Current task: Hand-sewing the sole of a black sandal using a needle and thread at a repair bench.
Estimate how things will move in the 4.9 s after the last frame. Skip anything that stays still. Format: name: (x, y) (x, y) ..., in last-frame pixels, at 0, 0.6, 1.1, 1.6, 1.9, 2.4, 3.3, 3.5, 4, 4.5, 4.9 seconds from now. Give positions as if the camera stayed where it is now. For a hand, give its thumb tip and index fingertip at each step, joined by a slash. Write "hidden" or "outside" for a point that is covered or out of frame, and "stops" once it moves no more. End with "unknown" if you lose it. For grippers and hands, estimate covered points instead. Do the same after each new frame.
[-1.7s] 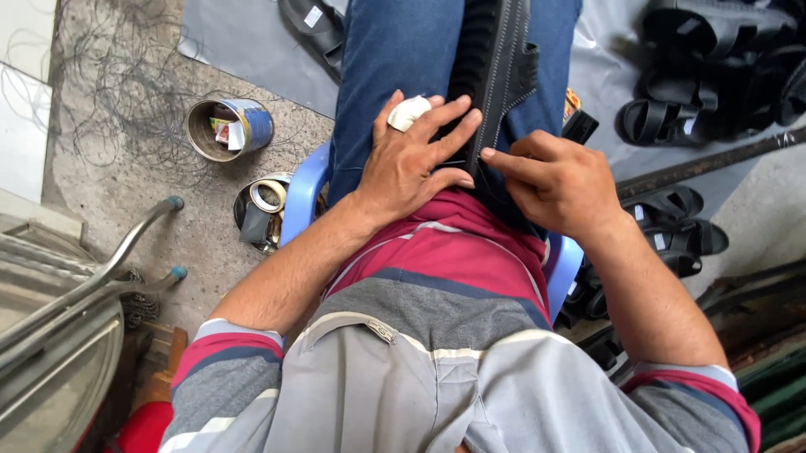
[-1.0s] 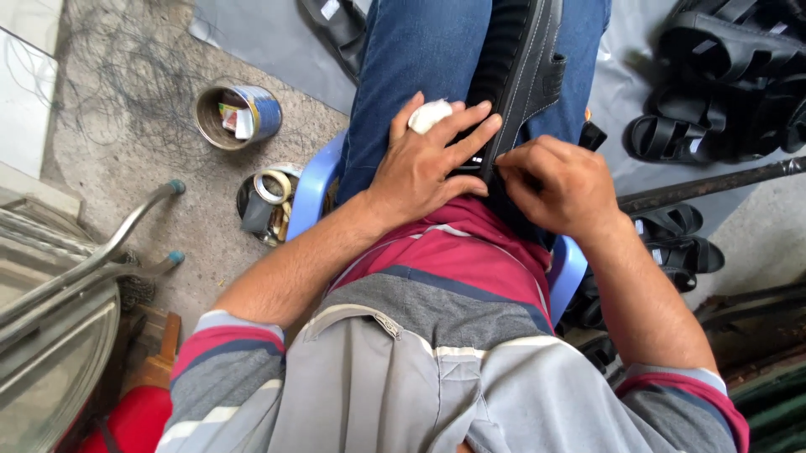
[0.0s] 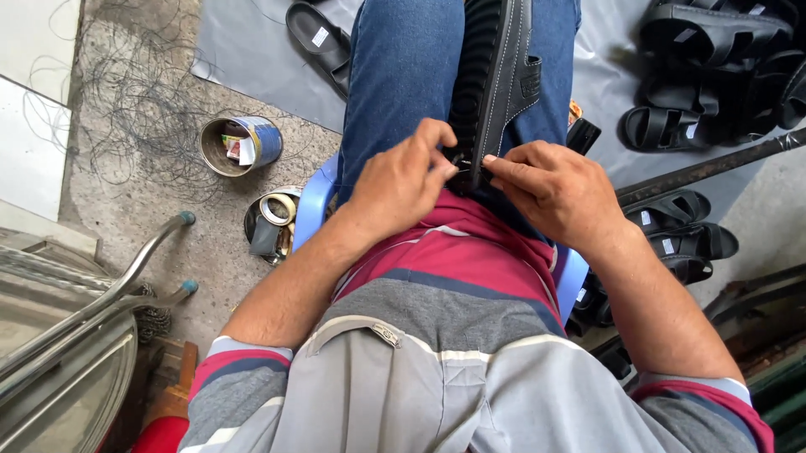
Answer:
black sandal with white stitching: (496, 82) (503, 73) (504, 66) (494, 85) stops
sewing awl with metal needle: (480, 162) hidden hidden hidden hidden hidden (512, 172) (524, 170) (487, 158) stops
thin white sewing thread: (461, 162) (511, 172) (484, 167) (483, 174) (518, 169) (478, 186) (453, 161) (481, 170) (456, 163) stops
left hand: (451, 172)/(453, 138) (477, 186)/(490, 139) (480, 172)/(485, 162) (460, 197)/(468, 191) (453, 193)/(468, 176) (436, 183)/(448, 166) (446, 165)/(464, 141) (387, 148)/(399, 147) (472, 183)/(485, 119) (472, 179)/(478, 114) (474, 179)/(475, 115)
right hand: (502, 179)/(484, 162) (563, 186)/(528, 151) (498, 173)/(493, 172) (495, 199)/(493, 189) (530, 183)/(533, 152) (498, 173)/(492, 163) (497, 169)/(487, 158) (515, 198)/(515, 149) (522, 175)/(493, 157) (523, 177)/(487, 156) (513, 165)/(488, 157)

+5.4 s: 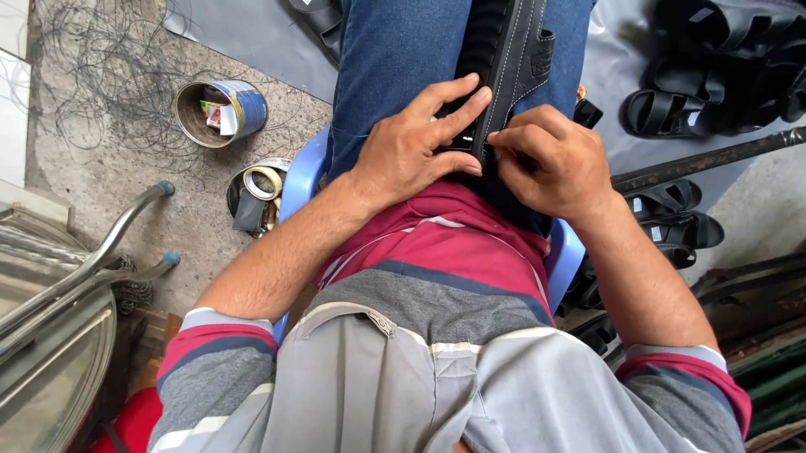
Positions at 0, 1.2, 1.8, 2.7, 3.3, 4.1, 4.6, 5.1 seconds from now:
black sandal with white stitching: (506, 68) (508, 68) (509, 51) (508, 48) (503, 67) stops
sewing awl with metal needle: (485, 142) (490, 147) (537, 142) (524, 150) (516, 155) (518, 162) (494, 143) (491, 143)
thin white sewing thread: (456, 147) (471, 142) (512, 147) (502, 162) (477, 158) (458, 141) stops
left hand: (480, 171)/(487, 96) (458, 150)/(477, 109) (497, 174)/(514, 118) (471, 172)/(477, 165) (436, 157)/(448, 145) (450, 150)/(482, 123) (459, 157)/(471, 97) (473, 171)/(487, 92)
right hand: (504, 145)/(496, 137) (510, 161)/(493, 142) (582, 171)/(547, 131) (552, 174)/(543, 164) (501, 154)/(503, 147) (503, 155)/(495, 144) (528, 158)/(498, 136) (529, 155)/(495, 136)

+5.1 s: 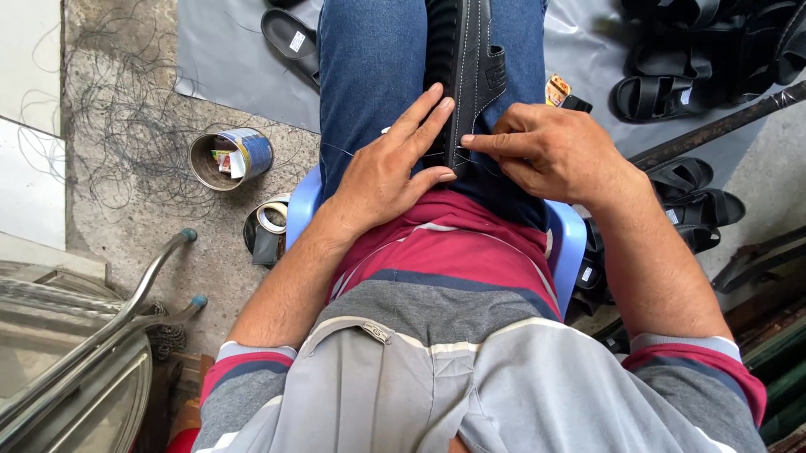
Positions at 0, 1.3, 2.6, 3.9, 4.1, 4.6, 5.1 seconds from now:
sewing awl with metal needle: (465, 147) (457, 145) (461, 141) (494, 140) (500, 140) (479, 158) (482, 149)
thin white sewing thread: (437, 154) (437, 154) (437, 154) (496, 157) (498, 156) (460, 163) (500, 152)
left hand: (452, 175)/(449, 102) (454, 173)/(451, 104) (467, 183)/(460, 101) (437, 156)/(466, 129) (471, 169)/(474, 136) (452, 179)/(455, 170) (428, 170)/(435, 142)
right hand: (503, 153)/(466, 140) (469, 143)/(458, 140) (472, 140)/(469, 137) (575, 151)/(530, 115) (539, 168)/(503, 130) (477, 165)/(490, 157) (728, 93)/(705, 92)

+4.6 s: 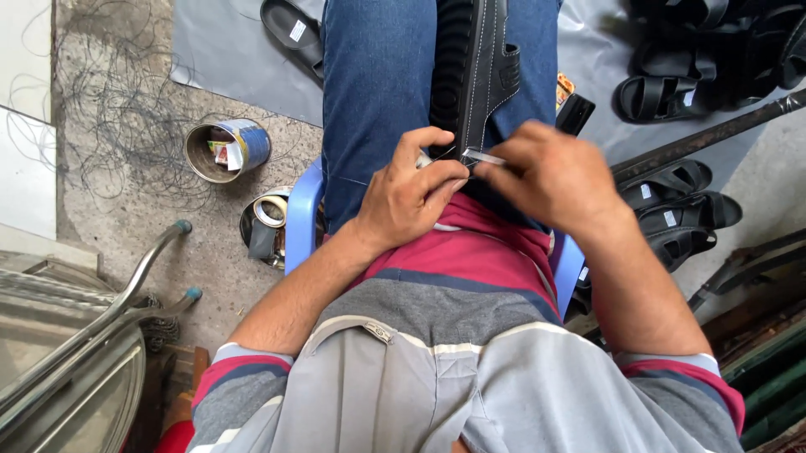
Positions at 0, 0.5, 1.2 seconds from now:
sewing awl with metal needle: (486, 157) (490, 148) (495, 133)
thin white sewing thread: (466, 161) (505, 150) hidden
left hand: (459, 179)/(462, 169) (435, 168)/(442, 140) (438, 206)/(450, 156)
right hand: (484, 164)/(497, 156) (741, 96)/(717, 95) (475, 128)/(469, 118)

